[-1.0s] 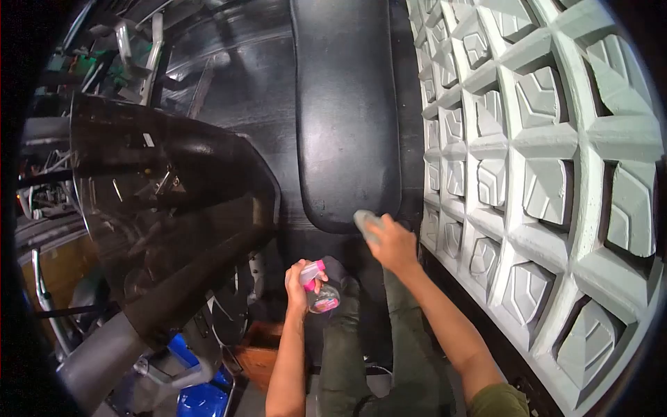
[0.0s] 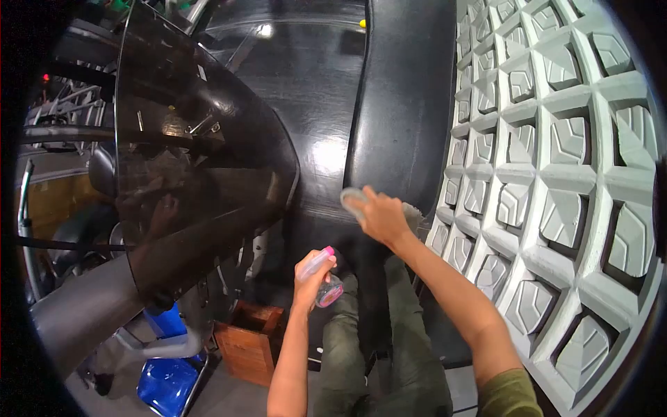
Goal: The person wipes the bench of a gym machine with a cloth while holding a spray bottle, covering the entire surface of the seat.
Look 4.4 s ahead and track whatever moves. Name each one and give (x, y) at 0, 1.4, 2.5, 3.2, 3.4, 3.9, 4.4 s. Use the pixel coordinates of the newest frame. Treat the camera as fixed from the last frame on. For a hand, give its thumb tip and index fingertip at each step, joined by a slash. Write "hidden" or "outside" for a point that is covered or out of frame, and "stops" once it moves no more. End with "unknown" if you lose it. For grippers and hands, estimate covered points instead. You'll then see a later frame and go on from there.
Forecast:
clear spray bottle with pink nozzle: (324, 281) (307, 271) (377, 260) (508, 347) outside hidden hidden
gray-green cloth: (355, 203) (406, 236) (404, 240) (589, 226) (628, 229) hidden hidden
left hand: (334, 257)/(332, 262) (318, 247)/(316, 253) (388, 234)/(384, 240) (559, 294)/(527, 292) unknown
right hand: (363, 216)/(350, 200) (410, 247)/(405, 236) (421, 229)/(412, 227) (603, 206)/(591, 188) (645, 208)/(629, 171) unknown

